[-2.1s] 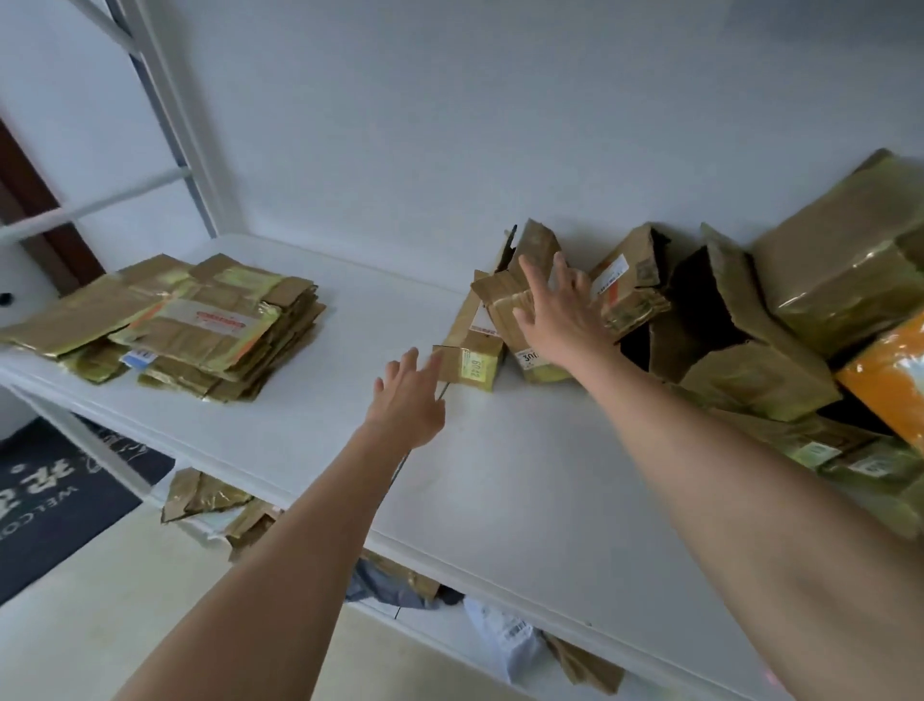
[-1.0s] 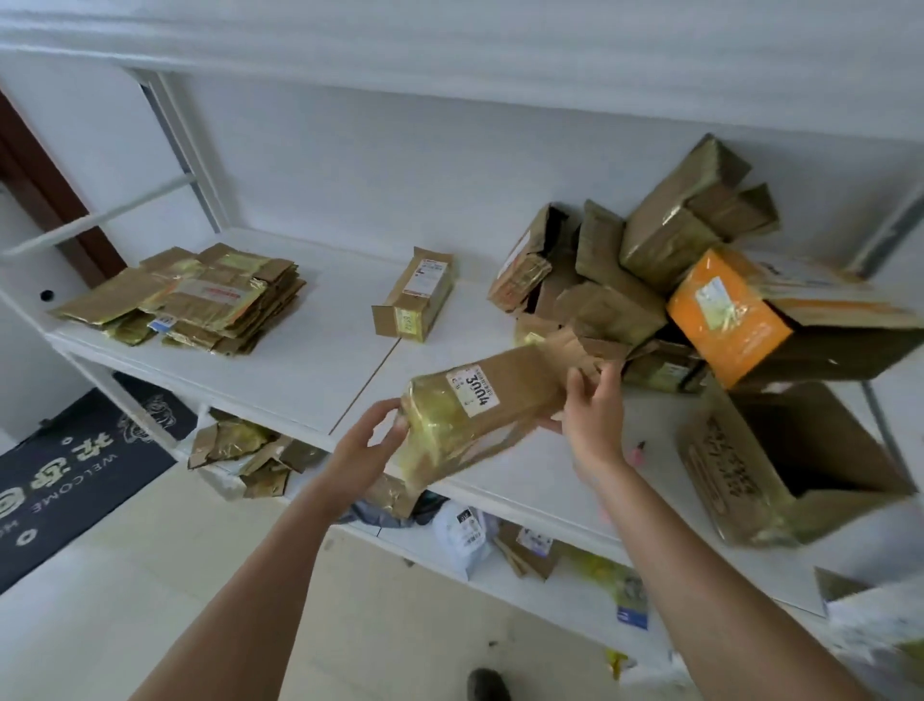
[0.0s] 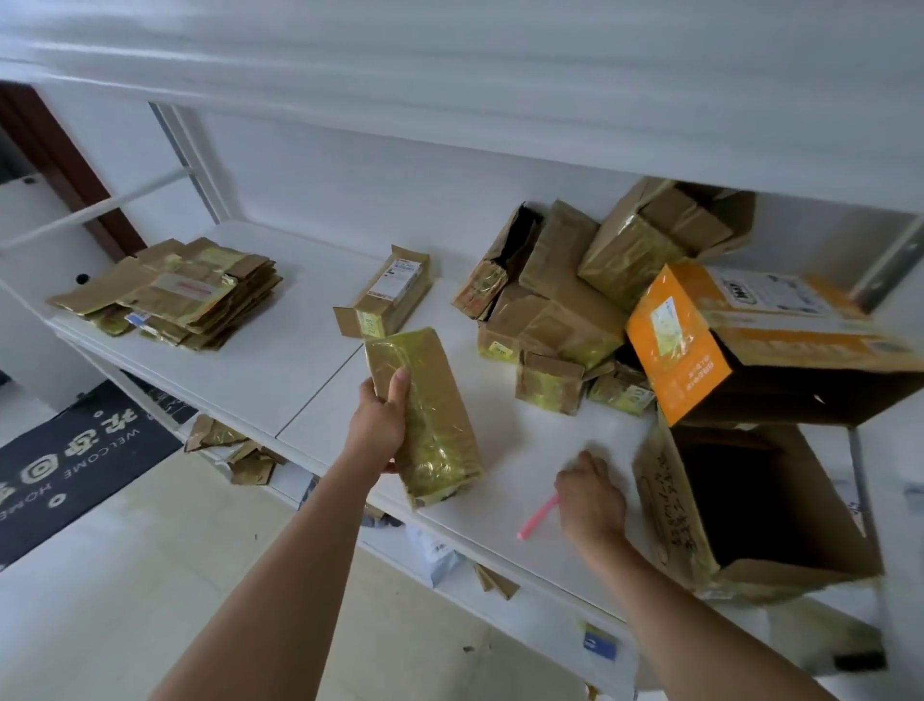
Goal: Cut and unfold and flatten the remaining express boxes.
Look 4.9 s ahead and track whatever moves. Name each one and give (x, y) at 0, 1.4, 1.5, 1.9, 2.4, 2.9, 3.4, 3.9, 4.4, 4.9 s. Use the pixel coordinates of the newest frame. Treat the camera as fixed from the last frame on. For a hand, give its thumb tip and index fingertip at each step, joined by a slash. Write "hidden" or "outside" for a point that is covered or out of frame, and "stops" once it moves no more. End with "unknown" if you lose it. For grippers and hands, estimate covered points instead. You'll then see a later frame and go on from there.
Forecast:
yellow-taped cardboard box with 3004 sticker: (427, 415) (454, 454) (452, 456) (446, 461) (448, 458) stops
pink utility knife: (546, 510) (451, 376) (455, 377) (431, 390) (453, 413) (499, 505) (497, 404) (448, 390) (454, 396) (511, 505)
left hand: (401, 364)/(388, 381) (437, 414)/(424, 430) (434, 413)/(425, 431) (416, 409)/(428, 436) (415, 407)/(428, 442) (419, 407)/(429, 444) (424, 409)/(429, 448) (426, 407)/(427, 445) (425, 406)/(425, 442) (428, 405)/(425, 437)
right hand: (570, 484)/(559, 477) (451, 368)/(452, 370) (455, 368)/(458, 373) (436, 376)/(445, 384) (443, 400)/(461, 411) (474, 469)/(494, 484) (481, 384)/(485, 387) (446, 375)/(452, 384) (447, 387)/(460, 400) (480, 479)/(500, 501)

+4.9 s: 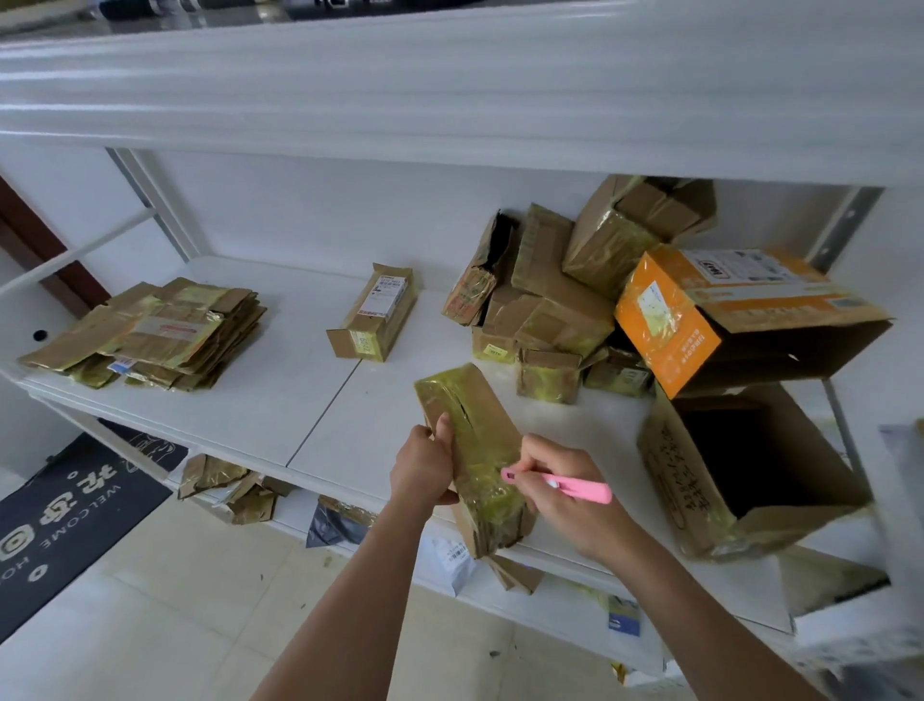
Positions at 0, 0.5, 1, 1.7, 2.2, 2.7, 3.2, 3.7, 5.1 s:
yellow-taped cardboard box with 3004 sticker: (475, 455) (487, 451) (486, 464) (495, 463) (494, 463) (493, 465) (495, 465) (493, 469) (517, 479)
pink utility knife: (557, 484) (624, 524) (623, 489) (642, 464) (627, 459) (648, 505) (630, 476) (648, 494) (633, 487)
left hand: (445, 410)/(444, 441) (455, 403)/(457, 373) (457, 425)/(436, 402) (524, 462)/(495, 398) (519, 460)/(495, 398) (519, 461)/(494, 397) (519, 464)/(492, 400) (521, 459)/(491, 401) (490, 419)/(451, 387)
right hand: (512, 471)/(536, 487) (581, 488)/(585, 505) (598, 445)/(598, 453) (608, 433)/(610, 445) (593, 430)/(601, 448) (604, 471)/(612, 492) (595, 443)/(602, 461) (607, 465)/(614, 486) (620, 448)/(619, 462)

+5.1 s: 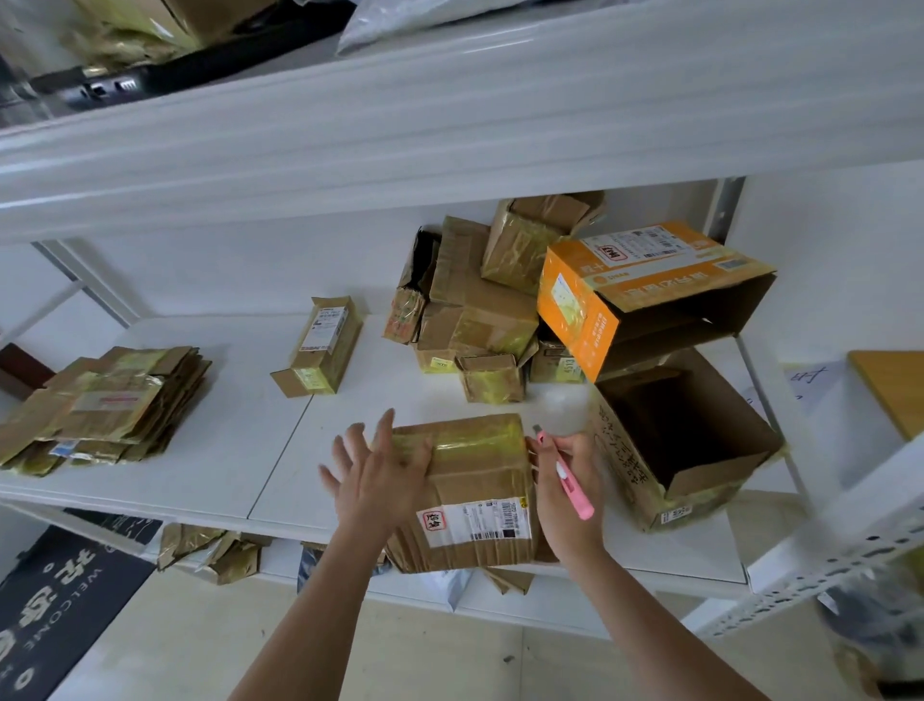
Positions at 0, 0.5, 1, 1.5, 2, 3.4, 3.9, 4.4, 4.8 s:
yellow-taped cardboard box with 3004 sticker: (458, 489) (459, 473) (460, 474) (459, 476) (460, 473) (468, 483) (468, 477) stops
pink utility knife: (564, 474) (579, 464) (594, 445) (574, 445) (586, 447) (606, 520) (599, 483) (630, 492) (604, 484)
left hand: (424, 435)/(385, 410) (465, 442)/(433, 415) (494, 468)/(457, 417) (496, 471)/(457, 423) (499, 467)/(457, 426) (500, 476)/(462, 427) (501, 472)/(459, 423) stops
right hand: (547, 439)/(549, 452) (554, 429)/(552, 436) (562, 419)/(560, 431) (543, 420)/(549, 438) (552, 422)/(557, 437) (562, 482)/(574, 504) (558, 450)/(563, 470) (574, 461)/(585, 483) (561, 450)/(566, 470)

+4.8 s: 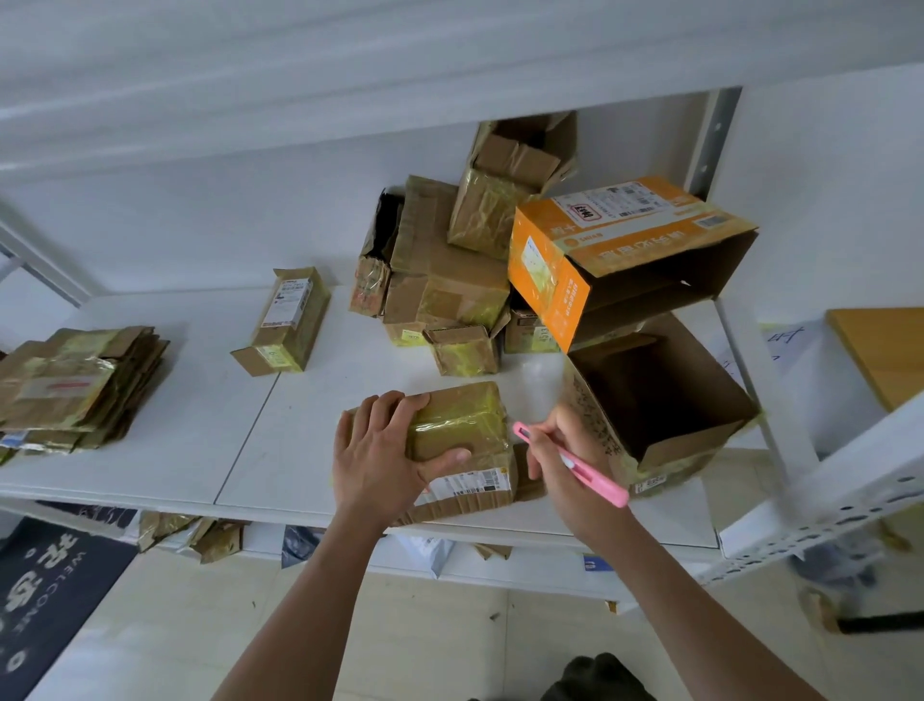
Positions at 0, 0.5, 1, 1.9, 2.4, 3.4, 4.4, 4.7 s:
yellow-taped cardboard box with 3004 sticker: (433, 452) (430, 451) (364, 447) (365, 464) (358, 464) (348, 469) (402, 482) (414, 494)
pink utility knife: (572, 464) (583, 470) (524, 465) (494, 474) stops
left hand: (468, 446)/(425, 399) (462, 436)/(416, 395) (372, 408)/(333, 417) (349, 458)/(347, 424) (341, 459)/(338, 421) (325, 468)/(323, 438) (390, 497)/(404, 488) (396, 501)/(412, 499)
right hand: (530, 428)/(535, 448) (536, 443)/(545, 458) (535, 454)/(523, 426) (344, 455)/(381, 391) (365, 453)/(378, 393) (355, 464)/(385, 397) (455, 481)/(443, 423) (471, 463)/(492, 401)

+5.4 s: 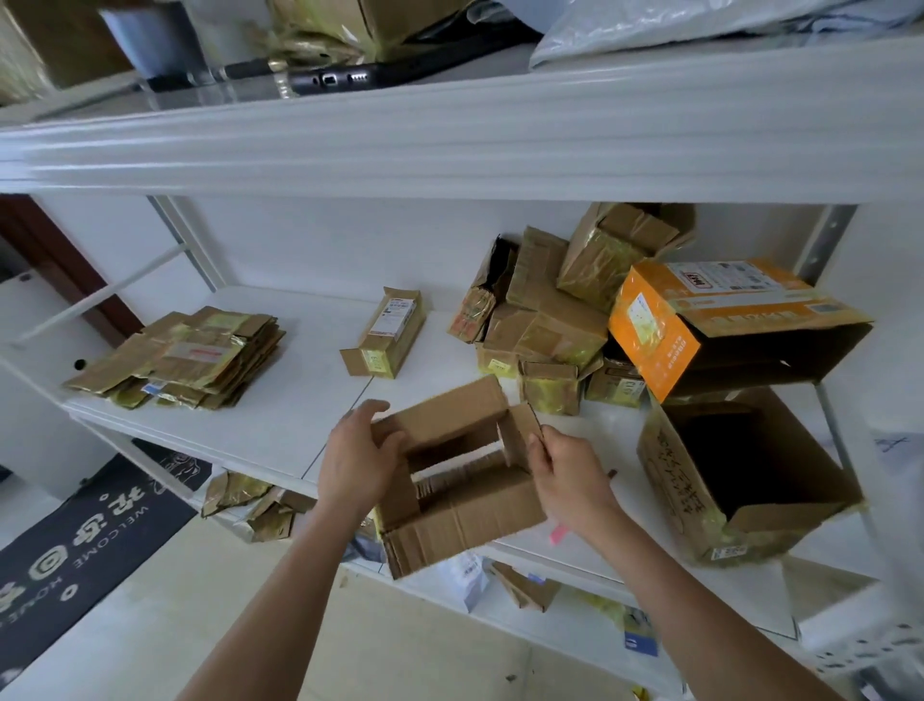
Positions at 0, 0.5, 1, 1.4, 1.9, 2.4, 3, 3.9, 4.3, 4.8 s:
yellow-taped cardboard box with 3004 sticker: (458, 476) (423, 463) (422, 498) (412, 503) (412, 505) (418, 499) (417, 497) (170, 502) (37, 489) (39, 380)
left hand: (400, 429)/(386, 398) (388, 462)/(346, 430) (335, 581)/(366, 529) (368, 548)/(358, 544) (367, 542)/(355, 491) (375, 509)/(349, 485) (376, 505)/(351, 478) (128, 572)/(129, 567) outside outside/(8, 413)
right hand: (532, 435)/(541, 465) (505, 430)/(510, 458) (536, 518)/(489, 497) (458, 489)/(460, 461) (448, 517)/(450, 460) (432, 497)/(443, 461) (435, 495)/(446, 468) (222, 479)/(280, 451) (89, 450)/(172, 422) (69, 390)/(146, 370)

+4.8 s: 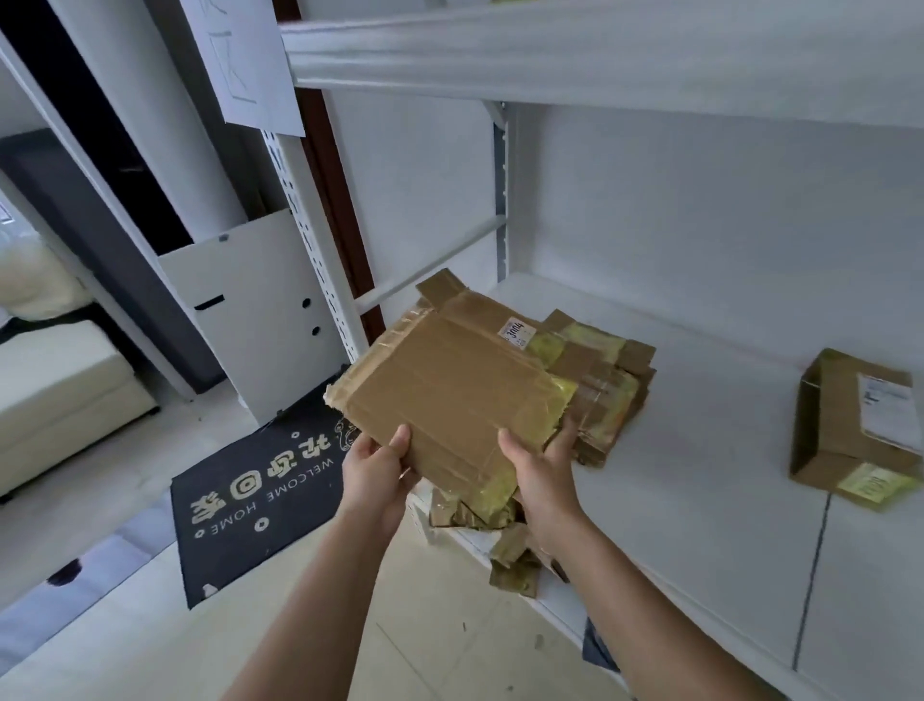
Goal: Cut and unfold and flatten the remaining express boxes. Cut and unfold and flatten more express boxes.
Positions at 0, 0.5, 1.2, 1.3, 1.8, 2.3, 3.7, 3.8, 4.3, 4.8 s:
yellow-taped cardboard box with 3004 sticker: (455, 393) (476, 318) (454, 341) (454, 339) (455, 345) (445, 328) hidden hidden hidden hidden
small narrow cardboard box with white label: (858, 428) (858, 428) (858, 428) (858, 428) (858, 428) (858, 428) (858, 428) (845, 431) (852, 488) outside
left hand: (406, 433)/(407, 424) (418, 356)/(382, 315) (441, 367)/(433, 341) (441, 369)/(445, 331) (445, 374)/(458, 344) (437, 356)/(449, 316) (866, 458)/(873, 435) (848, 449)/(850, 440) (895, 514)/(884, 534) outside
right hand: (502, 425)/(568, 411) (498, 345)/(556, 335) (482, 363)/(509, 322) (477, 351)/(495, 314) (462, 361)/(494, 345) (472, 356)/(486, 314) (915, 584)/outside (892, 561)/outside (913, 611)/outside outside

